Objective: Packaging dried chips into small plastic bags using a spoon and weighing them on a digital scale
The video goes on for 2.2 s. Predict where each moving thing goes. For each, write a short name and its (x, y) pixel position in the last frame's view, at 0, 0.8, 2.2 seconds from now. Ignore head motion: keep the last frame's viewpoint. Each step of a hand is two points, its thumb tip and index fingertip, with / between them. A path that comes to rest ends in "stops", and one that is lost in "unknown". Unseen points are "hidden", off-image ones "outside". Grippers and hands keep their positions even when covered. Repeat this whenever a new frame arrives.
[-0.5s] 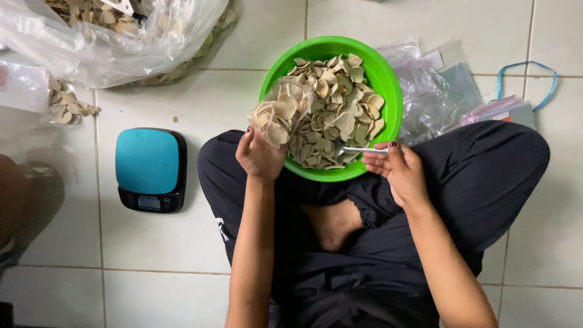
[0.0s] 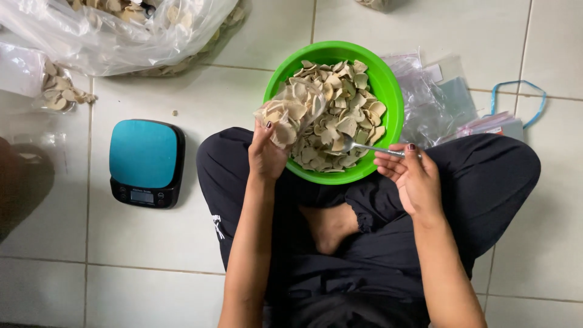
metal spoon: (370, 148) (356, 121) (369, 149)
right hand: (411, 145)/(393, 146) (401, 147)/(381, 141) (406, 141)/(387, 146)

